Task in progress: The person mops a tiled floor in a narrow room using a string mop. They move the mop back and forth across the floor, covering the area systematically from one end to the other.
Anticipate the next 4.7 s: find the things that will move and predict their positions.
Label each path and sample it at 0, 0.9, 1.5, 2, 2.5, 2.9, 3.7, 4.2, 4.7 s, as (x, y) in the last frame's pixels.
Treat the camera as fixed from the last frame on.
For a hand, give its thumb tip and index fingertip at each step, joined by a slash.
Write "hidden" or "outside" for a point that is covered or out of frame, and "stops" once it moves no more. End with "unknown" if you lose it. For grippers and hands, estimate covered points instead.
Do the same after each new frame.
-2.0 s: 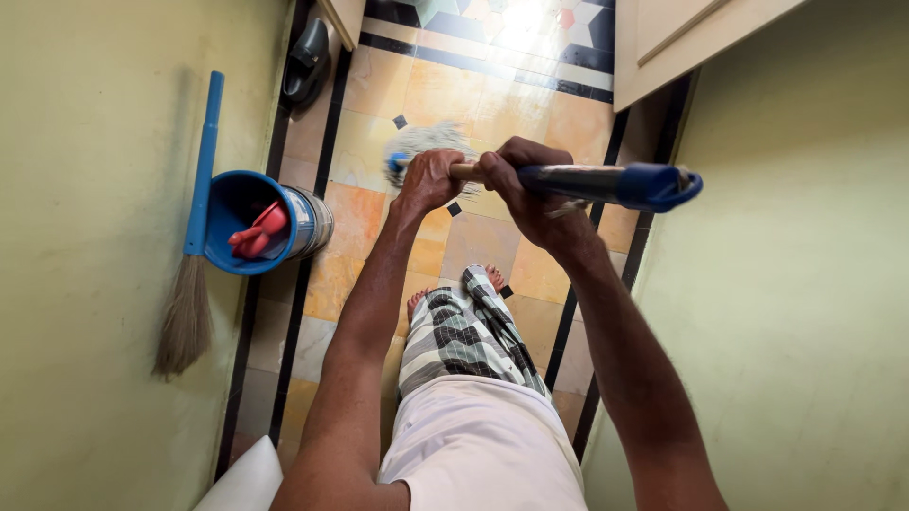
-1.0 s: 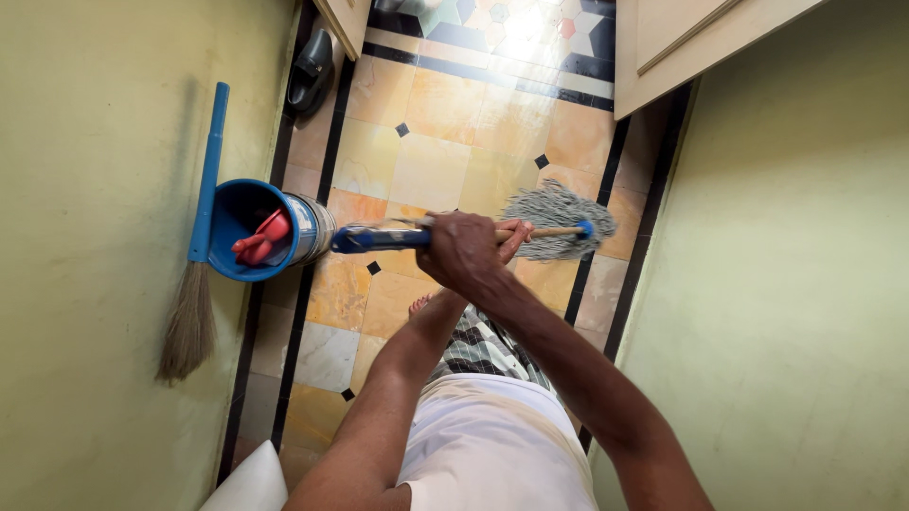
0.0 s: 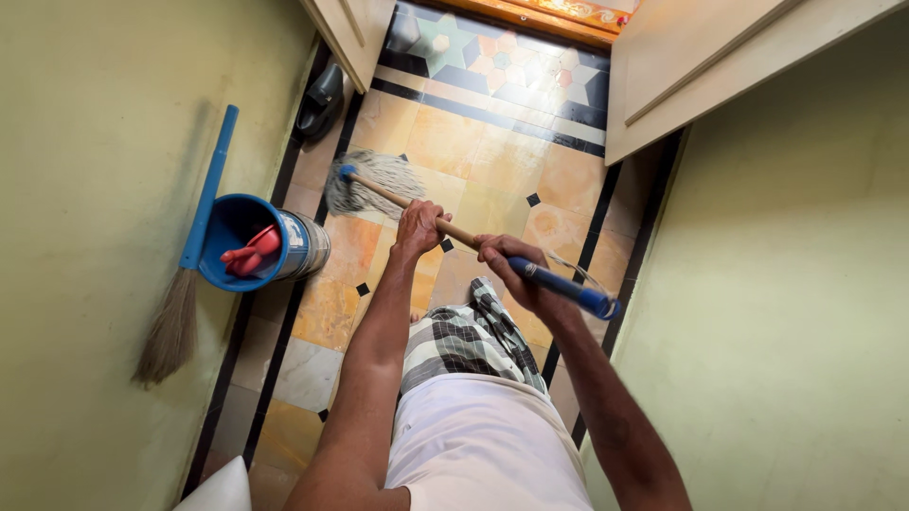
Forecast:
string mop with wooden handle and blue grip: (449, 229) (592, 177) (452, 83) (418, 71) (440, 23) (435, 45) (477, 70) (514, 50) (545, 98)
left hand: (450, 217)/(438, 223) (622, 193)/(608, 197) (468, 95)/(457, 102) (437, 91)/(421, 108) (458, 42)/(447, 55) (464, 75)/(455, 74) (493, 104)/(484, 118) (526, 71)/(522, 61) (551, 132)/(541, 130)
right hand: (481, 254)/(477, 259) (588, 158)/(589, 176) (476, 66)/(470, 83) (449, 3)/(445, 30) outside (412, 49)/(414, 55) outside (513, 39)/(511, 48) outside/(617, 24)

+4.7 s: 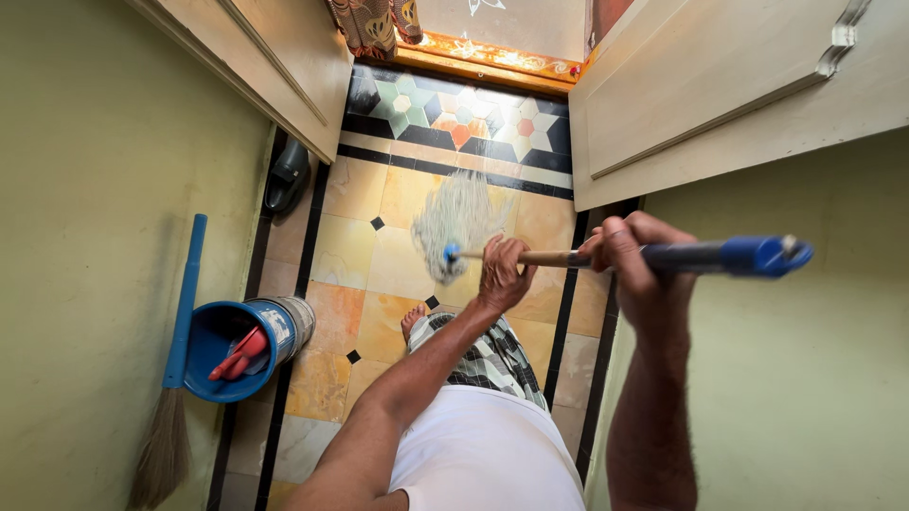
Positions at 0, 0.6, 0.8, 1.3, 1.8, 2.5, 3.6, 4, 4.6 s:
string mop with wooden handle and blue grip: (531, 258) (554, 192) (561, 200) (583, 304) (598, 246) (619, 326) (598, 254) (667, 340) (705, 269)
left hand: (537, 255)/(527, 255) (548, 197)/(548, 174) (557, 199)/(560, 184) (595, 292)/(568, 301) (604, 240)/(593, 239) (624, 319)/(599, 326) (603, 263)/(592, 256) (666, 345)/(642, 346) (672, 286)/(682, 278)
right hand: (612, 218)/(605, 251) (600, 221)/(592, 239) (587, 238)/(577, 243) (684, 301)/(670, 330) (653, 290)/(641, 300) (723, 343)/(705, 368) (622, 306)/(618, 310) (765, 360)/(739, 376) (741, 362)/(727, 362)

